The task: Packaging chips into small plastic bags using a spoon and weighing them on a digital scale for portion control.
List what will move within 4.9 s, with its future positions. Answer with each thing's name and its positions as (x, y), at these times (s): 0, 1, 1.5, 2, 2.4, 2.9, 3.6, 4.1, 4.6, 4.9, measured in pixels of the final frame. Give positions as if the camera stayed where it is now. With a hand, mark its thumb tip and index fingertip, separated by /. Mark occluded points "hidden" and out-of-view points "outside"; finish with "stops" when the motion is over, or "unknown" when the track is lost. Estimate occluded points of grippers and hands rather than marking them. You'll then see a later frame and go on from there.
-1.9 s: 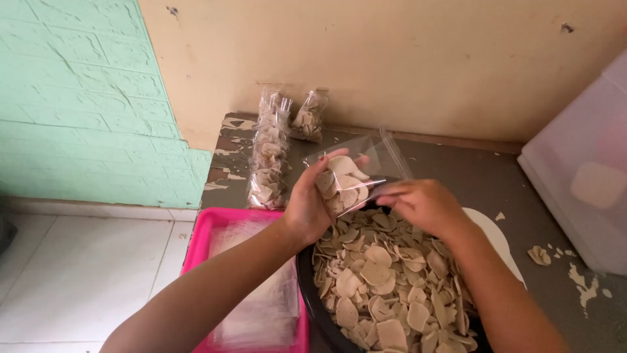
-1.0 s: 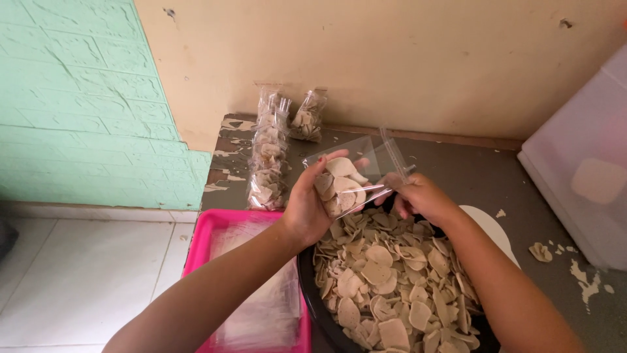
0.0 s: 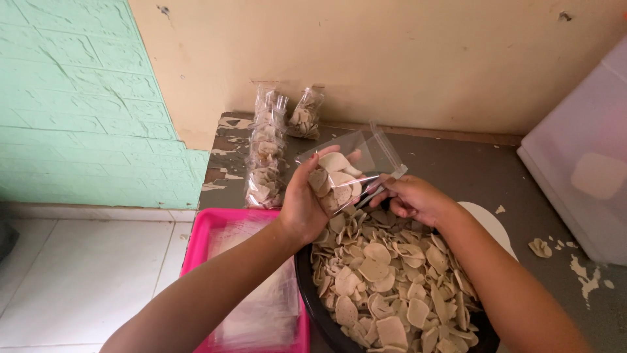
metal spoon: (372, 194) (378, 187) (422, 168) (453, 150) (450, 139) (464, 150) (479, 142) (405, 178) (378, 194) (372, 197)
small clear bag of chips: (348, 172) (340, 169) (340, 164) (346, 171) (356, 173) (350, 166) (355, 169) (341, 169) (333, 160) (328, 153)
left hand: (318, 152)/(340, 145) (308, 153)/(331, 143) (308, 151)/(327, 140) (319, 155)/(339, 147) (328, 155)/(352, 149) (317, 151)/(341, 143) (323, 151)/(346, 149) (305, 150)/(337, 149) (302, 147)/(332, 139) (309, 150)/(317, 134)
right hand: (383, 178)/(369, 189) (390, 166)/(378, 180) (442, 138)/(425, 156) (482, 119)/(462, 140) (479, 112)/(452, 132) (493, 144)/(468, 152) (529, 145)/(491, 140) (413, 157)/(406, 170) (387, 174)/(376, 189) (381, 179)/(372, 192)

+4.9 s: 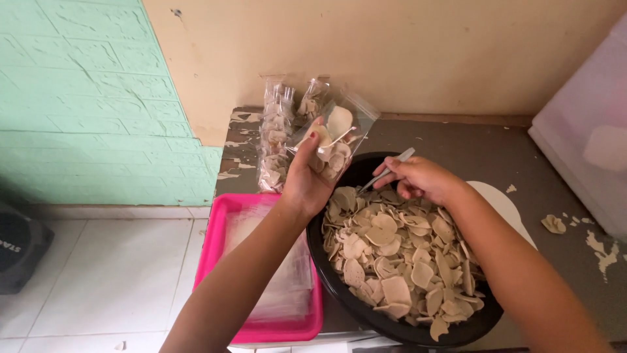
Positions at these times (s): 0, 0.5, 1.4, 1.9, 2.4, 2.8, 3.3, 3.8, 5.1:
metal spoon: (378, 177) (402, 157) (437, 74) (400, 152) (376, 172) (374, 176) (406, 150) (451, 111) (404, 143)
small clear bag of chips: (333, 135) (333, 137) (335, 141) (341, 142) (344, 142) (345, 144) (338, 140) (339, 142) (354, 143)
left hand: (315, 132)/(322, 118) (312, 136)/(320, 124) (315, 137)/(336, 127) (318, 136)/(335, 130) (323, 134)/(340, 130) (323, 135)/(339, 128) (318, 134)/(330, 123) (327, 136)/(342, 128) (329, 136)/(349, 123)
right hand: (386, 159)/(378, 173) (419, 131)/(407, 146) (470, 45)/(443, 65) (411, 128)/(401, 144) (380, 153)/(373, 170) (383, 154)/(375, 170) (424, 120)/(411, 137) (483, 86)/(461, 106) (383, 142)/(384, 139)

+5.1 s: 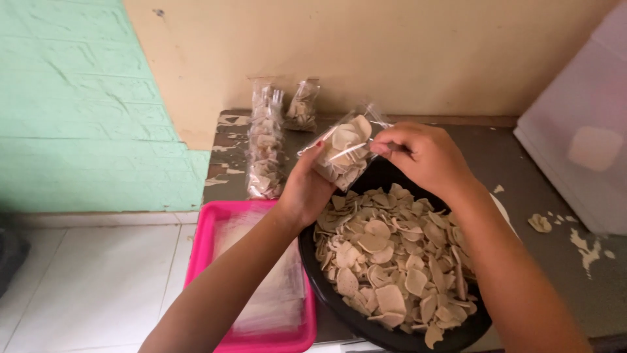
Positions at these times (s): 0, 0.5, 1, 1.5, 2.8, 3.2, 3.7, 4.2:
metal spoon: (397, 147) (551, 137) (525, 195) (527, 226) (526, 220) (473, 184) (410, 140) (350, 99)
small clear bag of chips: (346, 147) (502, 150) (496, 192) (495, 206) (486, 205) (485, 196) (383, 118) (301, 115)
left hand: (321, 141)/(340, 127) (328, 151)/(341, 143) (323, 149)/(340, 147) (318, 146)/(339, 146) (325, 148)/(341, 146) (242, 112)/(256, 112) (126, 125)/(141, 119) (88, 144)/(102, 138)
right hand: (376, 146)/(377, 143) (533, 139)/(537, 140) (518, 194)/(520, 195) (520, 222)/(518, 223) (506, 219)/(508, 230) (500, 204)/(506, 211) (397, 105)/(405, 102) (309, 109)/(311, 107)

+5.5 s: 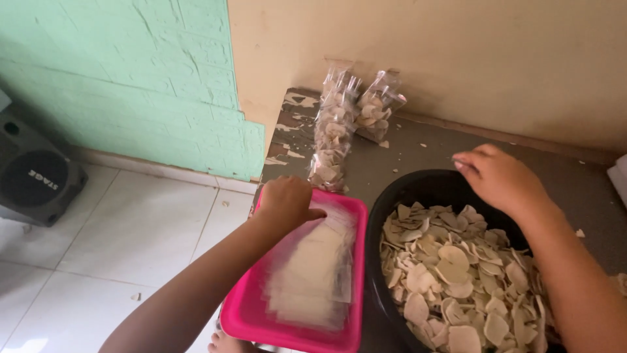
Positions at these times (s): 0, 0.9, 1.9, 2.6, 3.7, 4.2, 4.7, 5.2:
metal spoon: hidden hidden (601, 156) (504, 171) (480, 168) (502, 155) (496, 138) (495, 157)
small clear plastic bag: hidden (463, 156) (451, 203) (442, 201) (453, 181) (464, 164) (452, 149) (458, 155)
left hand: (328, 219)/(295, 207) (431, 165)/(433, 129) (445, 184)/(442, 175) (441, 179)/(439, 169) (444, 138)/(454, 136) (450, 134)/(461, 143) (414, 126)/(436, 130) (424, 127)/(452, 138)
right hand: (460, 165)/(455, 160) (462, 169)/(460, 171) outside/(616, 140) (538, 138)/(493, 154) (523, 129)/(490, 141) (569, 123)/(518, 129) (539, 136)/(525, 130) (538, 144)/(517, 140)

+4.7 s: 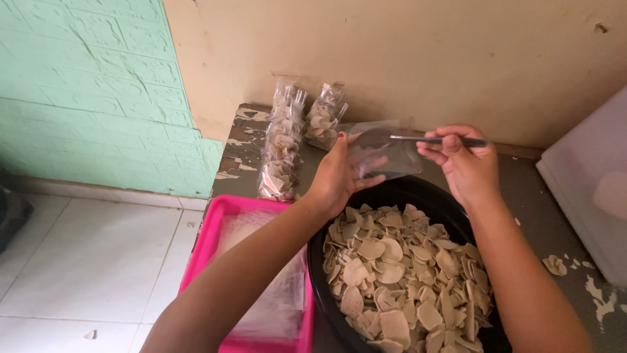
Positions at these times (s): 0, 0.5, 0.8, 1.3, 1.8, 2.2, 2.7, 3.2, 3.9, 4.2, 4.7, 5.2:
metal spoon: (417, 139) (418, 156) (415, 157) (475, 147) (419, 178) (409, 181) (411, 181) (397, 186) (416, 180) (450, 167) (489, 149) (450, 146)
small clear plastic bag: (378, 151) (382, 156) (380, 155) (380, 146) (374, 145) (374, 145) (374, 145) (374, 145) (373, 144) (376, 146) (381, 150) (390, 156)
left hand: (340, 132)/(365, 135) (347, 132)/(377, 141) (351, 133)/(379, 142) (340, 133)/(371, 138) (339, 129)/(369, 136) (337, 129)/(368, 136) (338, 129)/(369, 135) (338, 129)/(369, 136) (334, 130)/(365, 135) (341, 129)/(369, 136) (348, 132)/(376, 138) (360, 133)/(384, 142)
right hand: (450, 135)/(441, 130) (449, 141)/(434, 139) (445, 145)/(431, 141) (518, 130)/(504, 121) (416, 150)/(411, 147) (417, 148)/(415, 151) (412, 151)/(408, 150) (401, 158)/(395, 160) (434, 145)/(421, 145) (471, 130)/(456, 132) (525, 123)/(506, 123) (481, 117)/(469, 119)

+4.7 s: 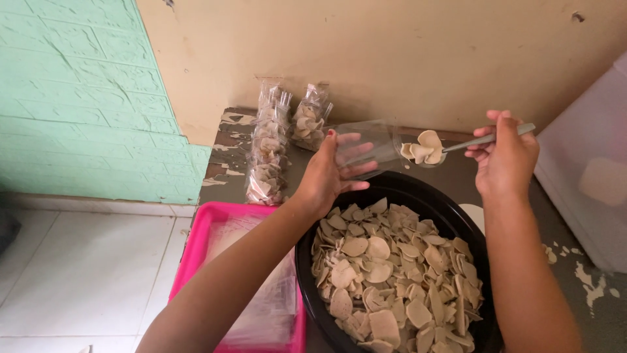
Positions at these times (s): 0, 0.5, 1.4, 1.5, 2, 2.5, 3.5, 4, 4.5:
metal spoon: (472, 143) (433, 142) (384, 189) (374, 197) (396, 173) (400, 198) (391, 187) (383, 189) (379, 192)
left hand: (331, 133)/(360, 138) (343, 133)/(368, 141) (317, 130)/(350, 131) stops
right hand: (506, 116)/(488, 116) (462, 112)/(451, 114) (403, 175)/(396, 173) (390, 193)/(382, 188) (416, 178)/(411, 170) (405, 208)/(398, 201) (389, 164)/(385, 170) (383, 164)/(380, 171) (380, 167)/(375, 175)

